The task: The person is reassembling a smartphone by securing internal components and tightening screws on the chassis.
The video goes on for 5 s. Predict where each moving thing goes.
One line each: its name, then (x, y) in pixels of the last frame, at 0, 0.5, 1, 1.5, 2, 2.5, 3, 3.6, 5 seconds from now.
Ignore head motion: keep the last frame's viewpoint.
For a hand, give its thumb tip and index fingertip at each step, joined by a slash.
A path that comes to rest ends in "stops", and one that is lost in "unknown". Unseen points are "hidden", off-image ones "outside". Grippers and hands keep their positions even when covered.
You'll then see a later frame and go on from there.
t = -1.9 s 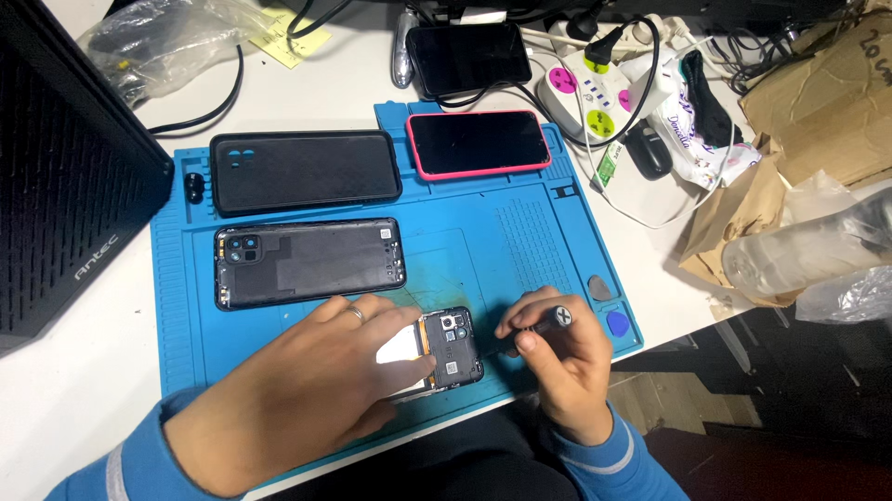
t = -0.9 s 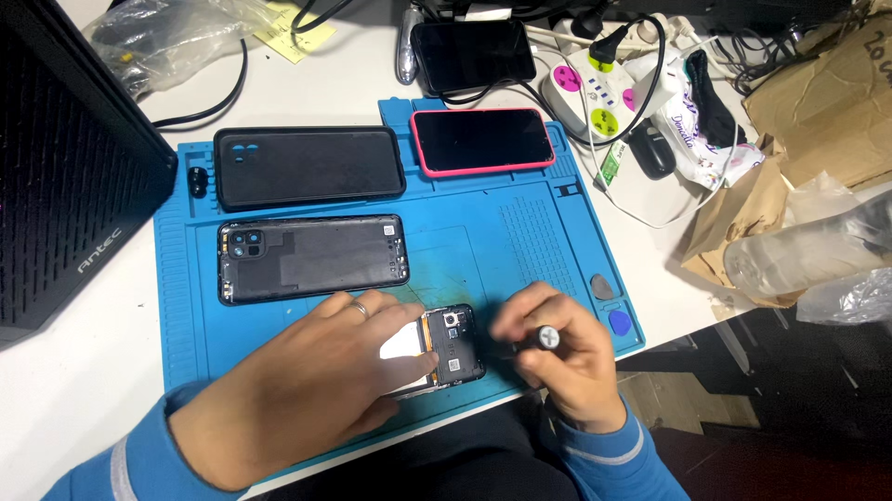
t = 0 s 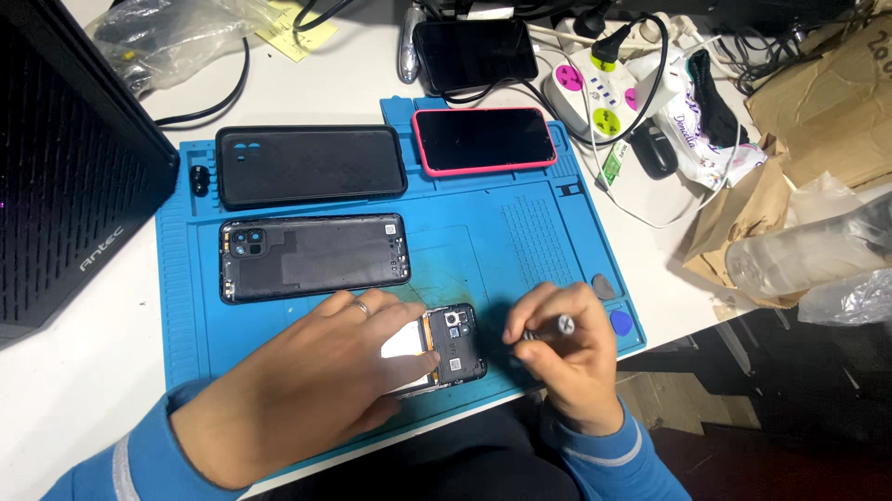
silver precision screwdriver: (532, 335) (531, 340) (526, 340) (526, 346) (532, 326) (528, 343) (550, 305) (525, 267) (518, 272)
right hand: (523, 344)/(540, 330) (541, 344)/(531, 325) (541, 341)/(522, 332) (522, 352)/(530, 337) (525, 332)/(537, 321) (537, 345)/(523, 333) (541, 307)/(560, 295) (518, 285)/(532, 280) (497, 291)/(483, 283)

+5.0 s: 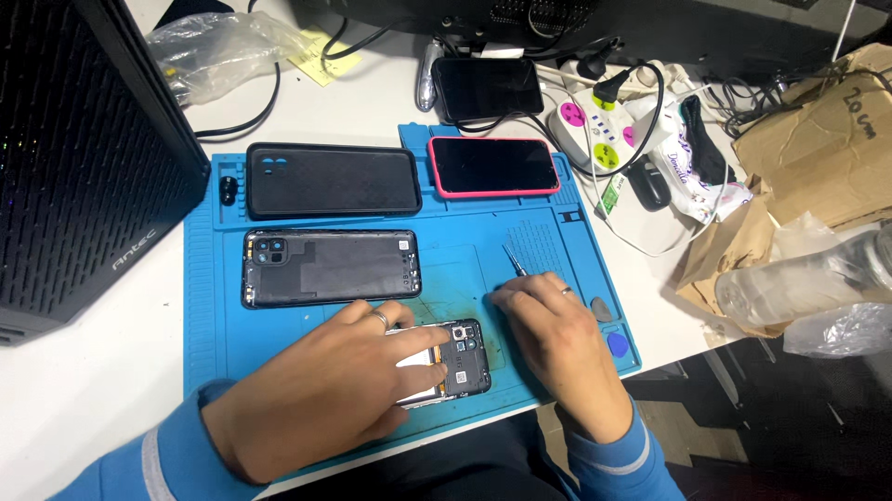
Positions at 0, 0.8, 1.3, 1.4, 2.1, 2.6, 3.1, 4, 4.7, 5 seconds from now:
right hand: (505, 308)/(491, 300) (495, 318)/(504, 318) (501, 382)/(503, 382) (498, 384)/(499, 385) (498, 389)/(493, 384) (500, 387)/(500, 382) (503, 392)/(495, 379) (501, 390)/(493, 372) (500, 386)/(497, 376) (499, 391)/(492, 380)

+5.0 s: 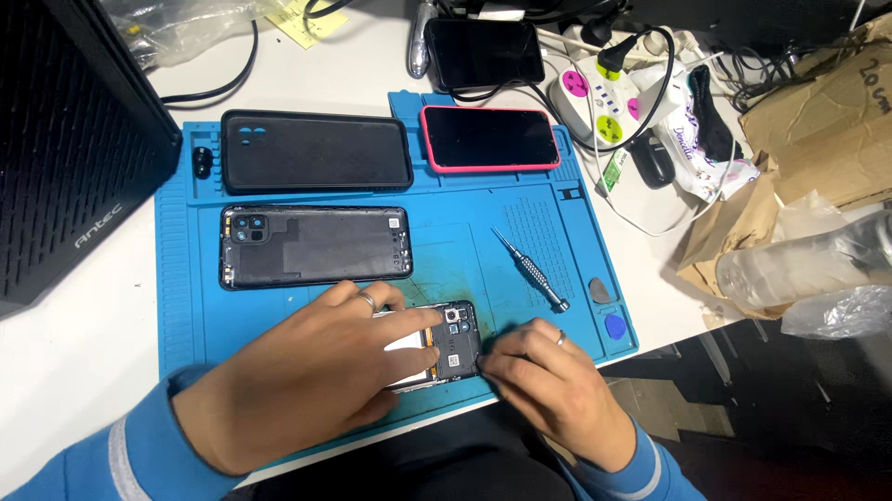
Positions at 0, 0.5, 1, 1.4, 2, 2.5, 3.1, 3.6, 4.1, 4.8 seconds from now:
silver precision screwdriver: (532, 271) (532, 271) (532, 271) (532, 271) (532, 271) (532, 271) (532, 271) (568, 274) (541, 346) (533, 345)
right hand: (491, 375)/(485, 365) (487, 369)/(489, 363) (483, 360)/(493, 365) (489, 361)/(499, 367) (481, 367)/(491, 367) (490, 374)/(488, 369) (532, 302)/(550, 276) (584, 277)/(592, 269) (560, 335)/(552, 330) (553, 337)/(545, 331)

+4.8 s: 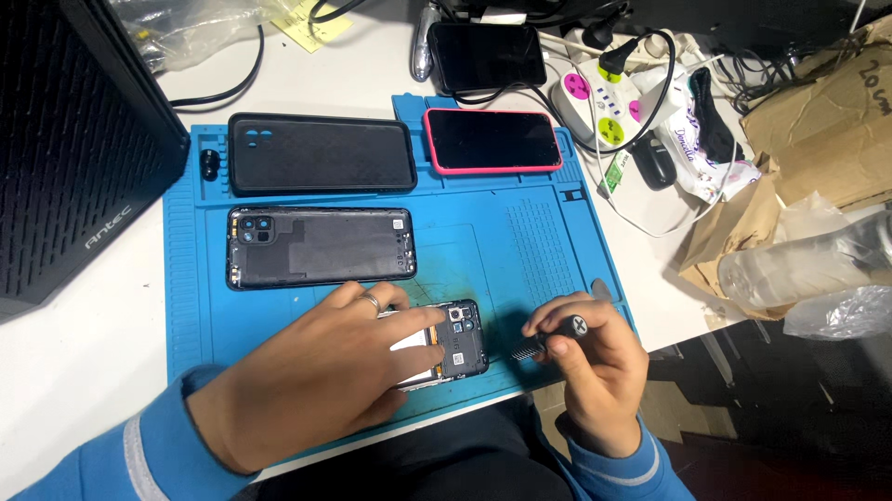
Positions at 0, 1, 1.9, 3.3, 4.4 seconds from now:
silver precision screwdriver: (538, 344) (539, 361) (546, 357) (540, 359) (555, 322)
left hand: (390, 379)/(432, 369) (393, 388)/(431, 367) (395, 391)/(432, 370) stops
right hand: (557, 336)/(549, 331) (550, 357)/(538, 345) (535, 364)/(553, 352) (559, 355)/(532, 343) (554, 322)/(559, 314)

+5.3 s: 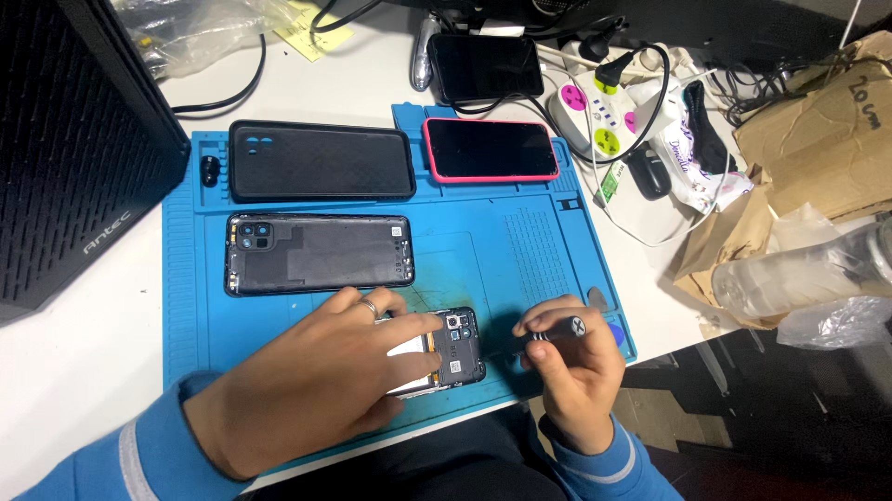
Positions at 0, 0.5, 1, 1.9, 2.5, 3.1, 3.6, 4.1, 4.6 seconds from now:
silver precision screwdriver: (541, 337) (539, 338) (537, 342) (556, 318) (543, 315) (533, 317) (518, 315) stops
right hand: (535, 338)/(537, 330) (533, 341)/(536, 331) (532, 345)/(537, 335) (548, 320)/(565, 314) (538, 316)/(546, 309) (552, 313)/(532, 304) (528, 313)/(532, 311) (519, 316)/(549, 315) (522, 316)/(542, 319)

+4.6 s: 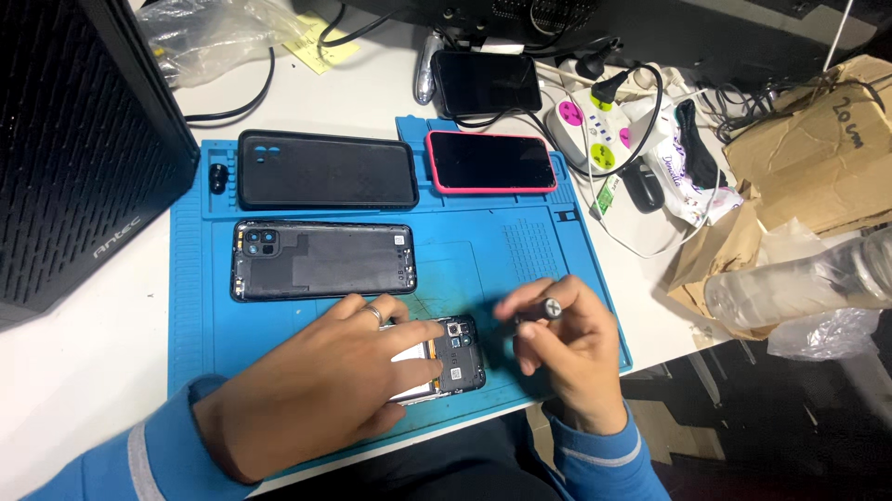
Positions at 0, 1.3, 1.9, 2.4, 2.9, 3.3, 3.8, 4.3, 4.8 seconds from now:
silver precision screwdriver: (523, 320) (527, 326) (531, 320) (527, 318) (531, 315) (544, 296) (533, 292) (529, 293) (522, 299)
right hand: (522, 322)/(541, 325) (517, 332)/(530, 324) (517, 325)/(533, 322) (533, 326)/(527, 301) (508, 320)/(550, 329) (543, 304)/(548, 293) (529, 298)/(530, 283) (520, 300)/(523, 286) (528, 296)/(528, 296)

